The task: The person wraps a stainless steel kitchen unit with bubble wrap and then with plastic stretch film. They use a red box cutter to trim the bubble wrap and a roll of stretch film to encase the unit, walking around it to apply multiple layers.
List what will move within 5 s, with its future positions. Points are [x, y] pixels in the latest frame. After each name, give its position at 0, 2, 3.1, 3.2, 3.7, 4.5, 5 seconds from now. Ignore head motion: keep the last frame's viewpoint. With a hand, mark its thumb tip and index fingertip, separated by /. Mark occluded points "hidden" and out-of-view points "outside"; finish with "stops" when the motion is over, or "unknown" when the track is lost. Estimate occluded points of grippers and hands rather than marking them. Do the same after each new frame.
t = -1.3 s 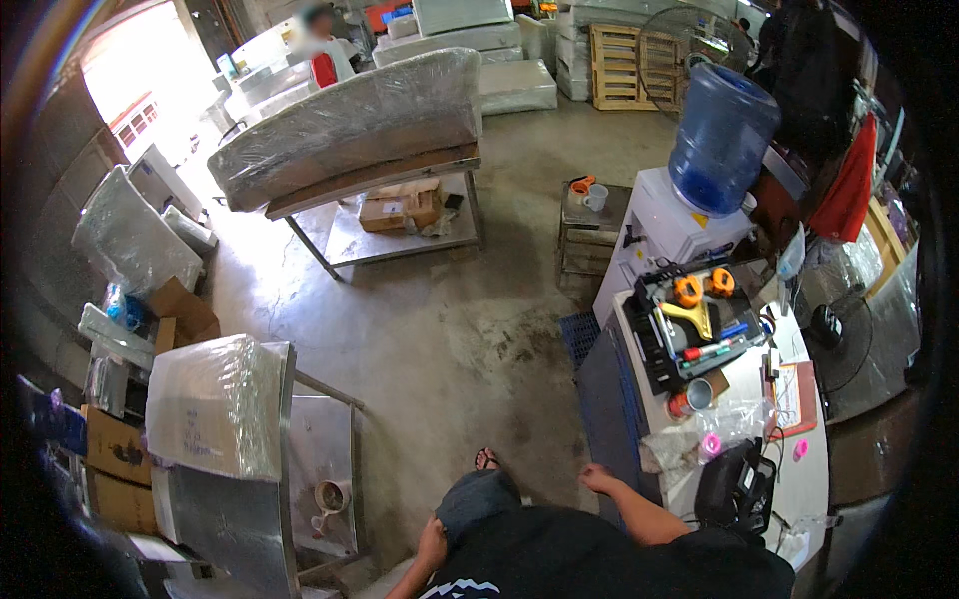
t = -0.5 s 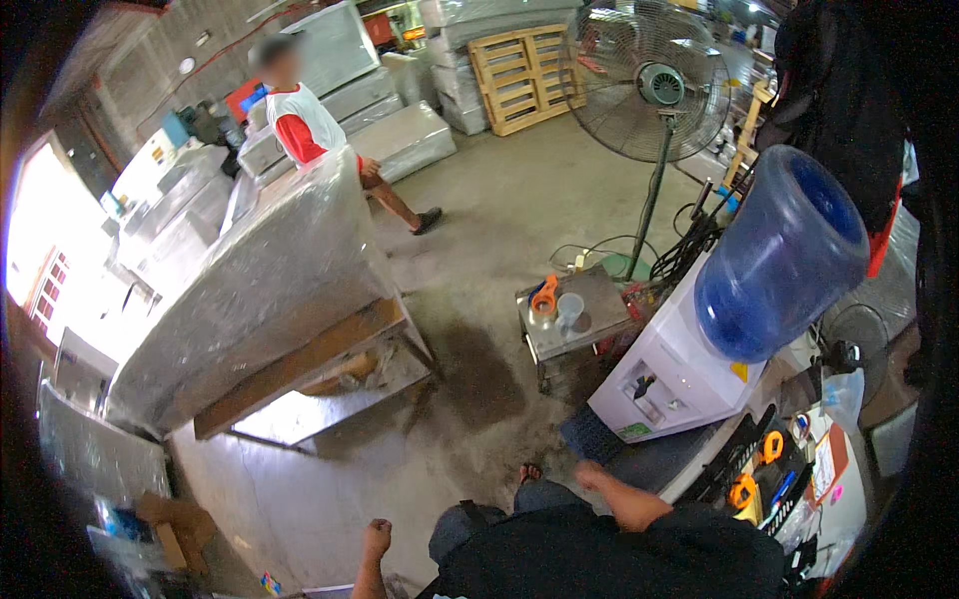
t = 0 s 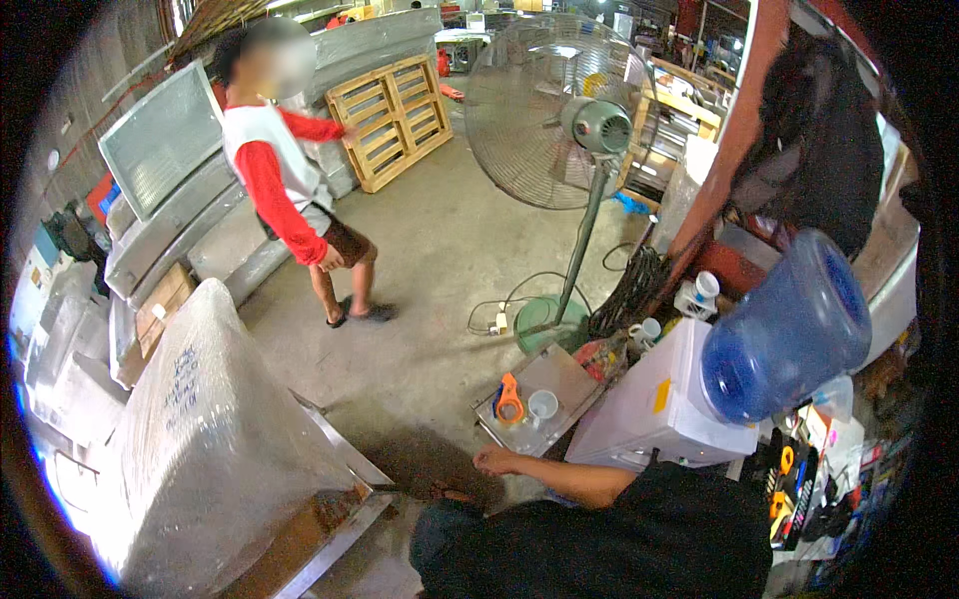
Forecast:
left hand: [435, 578]/[428, 573] [364, 210]/[363, 214] [490, 112]/[491, 114] [501, 114]/[502, 115] [553, 115]/[551, 117] [623, 140]/[628, 135] [610, 110]/[612, 112]
right hand: [471, 468]/[471, 466] [461, 263]/[464, 266] [497, 193]/[495, 197] [504, 186]/[501, 189] [574, 143]/[574, 146] [522, 112]/[519, 110] [513, 125]/[511, 127]

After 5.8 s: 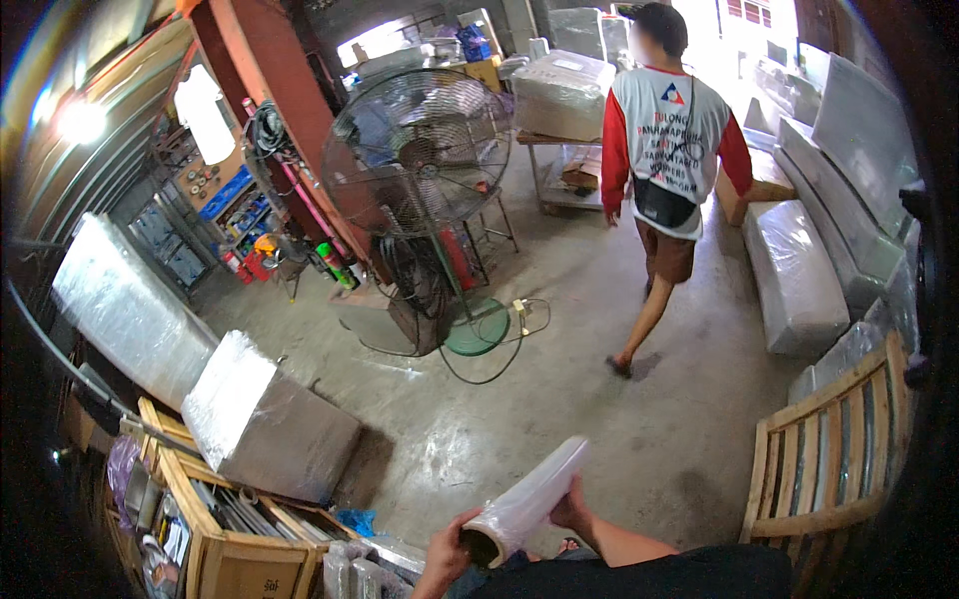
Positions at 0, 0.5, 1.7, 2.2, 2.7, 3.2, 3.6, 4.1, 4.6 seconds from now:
roll of clear stretch film: [527, 502] [653, 341] [696, 153] [711, 139] [709, 108] [700, 85] [690, 81] [671, 72] [649, 60]
left hand: [464, 543]/[472, 515] [566, 372]/[587, 344] [670, 150]/[672, 158] [684, 137]/[681, 151] [687, 122]/[687, 129] [684, 100]/[683, 104] [673, 88]/[673, 89] [664, 84]/[664, 88] [642, 64]/[644, 69]
right hand: [574, 469]/[545, 475] [713, 353]/[694, 345] [729, 165]/[724, 174] [736, 151]/[732, 156] [714, 109]/[716, 114] [696, 83]/[707, 92] [693, 84]/[700, 89] [674, 70]/[675, 74] [659, 64]/[658, 69]

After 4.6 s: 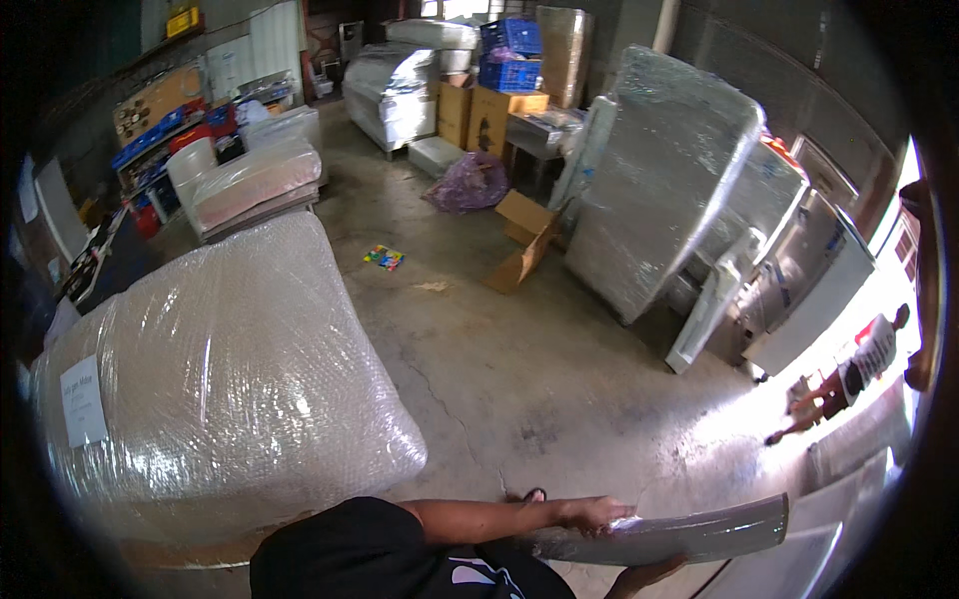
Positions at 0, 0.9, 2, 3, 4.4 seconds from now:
roll of clear stretch film: [671, 538] [608, 274] [463, 131] [415, 93] [327, 84]
left hand: [638, 509]/[616, 528] [555, 244]/[558, 260] [431, 135]/[434, 137] [407, 90]/[410, 87] [332, 81]/[322, 89]
right hand: [685, 561]/[683, 539] [619, 285]/[619, 285] [464, 142]/[472, 145] [420, 109]/[430, 110] [339, 77]/[339, 80]

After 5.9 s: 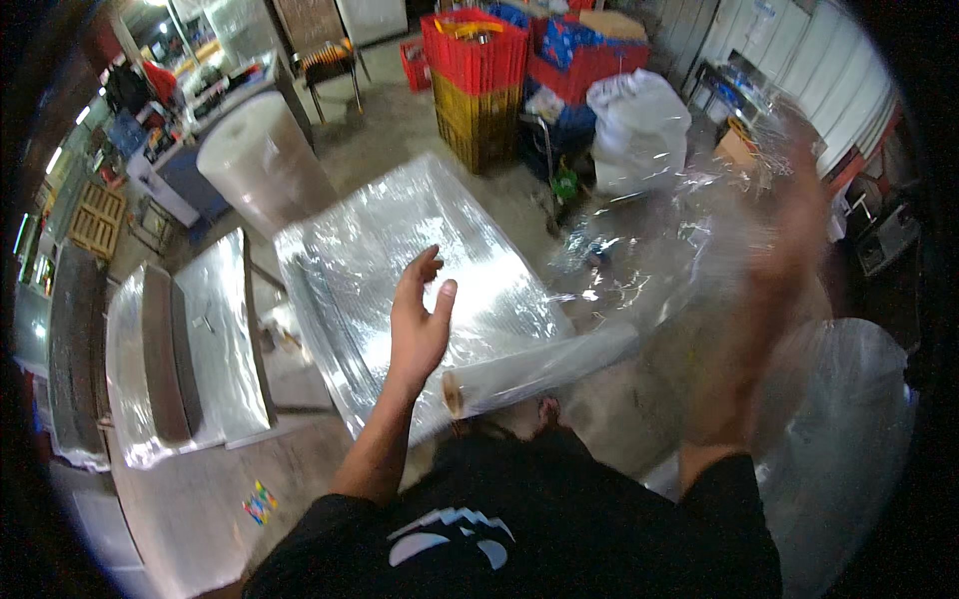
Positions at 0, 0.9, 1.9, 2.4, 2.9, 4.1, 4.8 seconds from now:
roll of clear stretch film: [539, 371] [538, 373] [480, 465] [430, 456] [435, 448] [420, 467] [427, 475]
left hand: [455, 288]/[427, 253] [489, 430]/[472, 426] [471, 507]/[449, 506] [430, 489]/[408, 488] [432, 484]/[411, 484] [417, 501]/[421, 487] [363, 431]/[399, 420]
right hand: [819, 135]/[809, 109] [645, 95]/[604, 127] [631, 241]/[630, 242] [524, 245]/[524, 244] [530, 194]/[532, 190] [426, 467]/[445, 448] [428, 494]/[450, 477]

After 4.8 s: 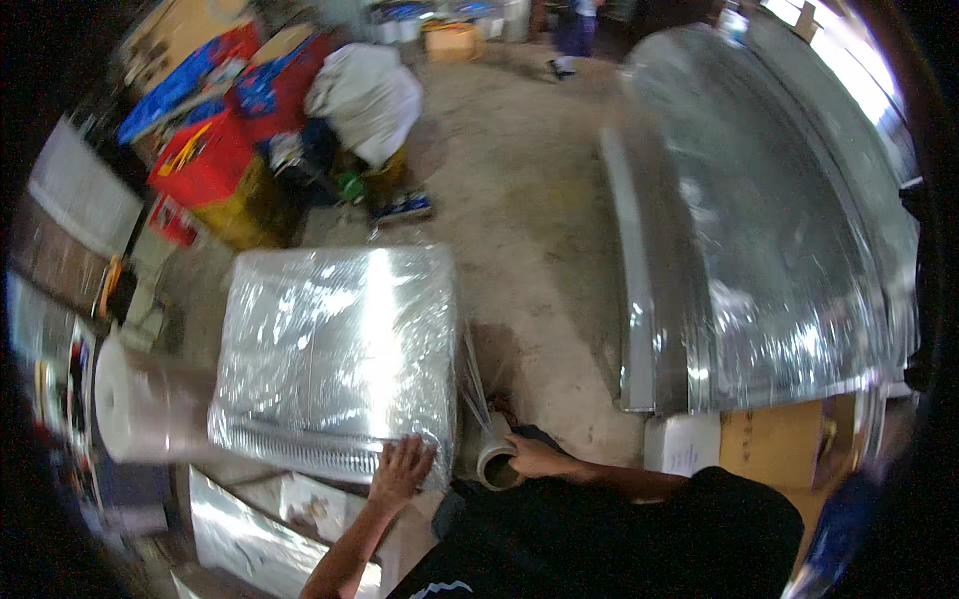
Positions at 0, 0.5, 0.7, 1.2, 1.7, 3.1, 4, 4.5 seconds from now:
roll of clear stretch film: [498, 458] [542, 450] [554, 462] [596, 465] [608, 473] [587, 457] [509, 494] [537, 479]
bubble-wrapped steel kitchen unit with vent grille: [339, 359] [353, 361] [373, 373] [426, 394] [472, 406] [467, 390] [442, 364] [428, 378]
left hand: [422, 488]/[430, 448] [442, 467]/[450, 443] [472, 465]/[481, 438] [558, 453]/[556, 413] [597, 506]/[607, 477] [431, 515]/[414, 474] [342, 472]/[317, 423] [386, 475]/[347, 432]
right hand: [516, 466]/[512, 441] [554, 463]/[559, 443] [575, 474]/[580, 457] [608, 474]/[608, 467] [608, 480]/[598, 496] [601, 449]/[596, 433] [514, 497]/[527, 474] [550, 473]/[556, 453]

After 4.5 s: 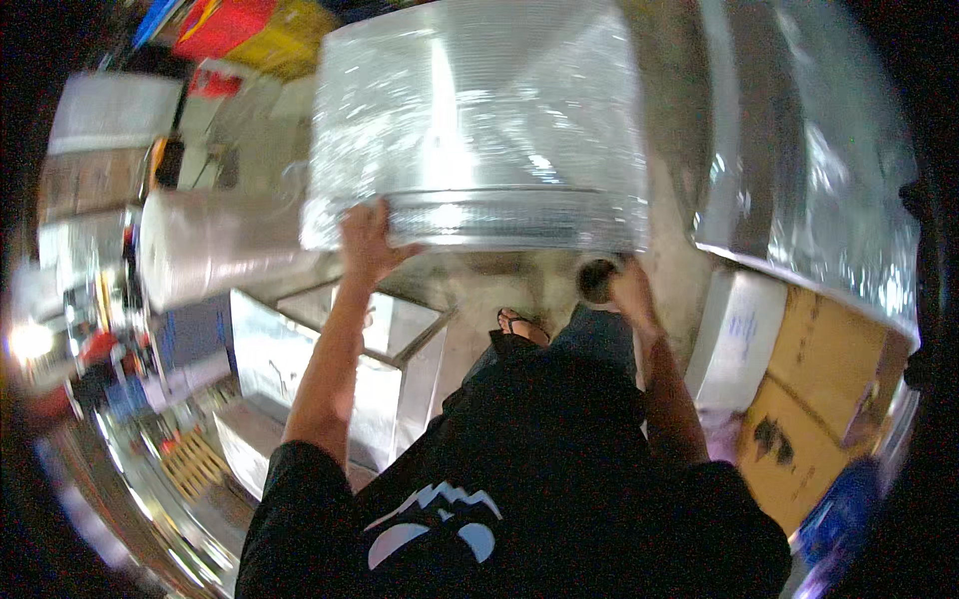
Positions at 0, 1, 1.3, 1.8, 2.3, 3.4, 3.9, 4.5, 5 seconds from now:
roll of clear stretch film: [596, 280] [694, 236] [724, 238] [727, 231] [745, 243] [643, 138] [640, 100] [642, 40] [629, 46]
bubble-wrapped steel kitchen unit with vent grille: [477, 132] [492, 191] [527, 196] [582, 199] [579, 192] [473, 183] [459, 144] [475, 112] [479, 93]
left hand: [420, 249]/[378, 197] [558, 294]/[540, 270] [587, 342]/[573, 297] [611, 318]/[592, 283] [425, 184]/[403, 201] [375, 253]/[346, 255] [508, 243]/[479, 214] [541, 163]/[497, 138] [534, 157]/[493, 135]
right hand: [612, 275]/[623, 253] [728, 223]/[719, 227] [732, 238]/[728, 229] [732, 235]/[731, 225] [734, 238]/[726, 236] [645, 146]/[643, 153] [648, 106]/[641, 113] [636, 39]/[627, 54] [625, 46]/[613, 58]

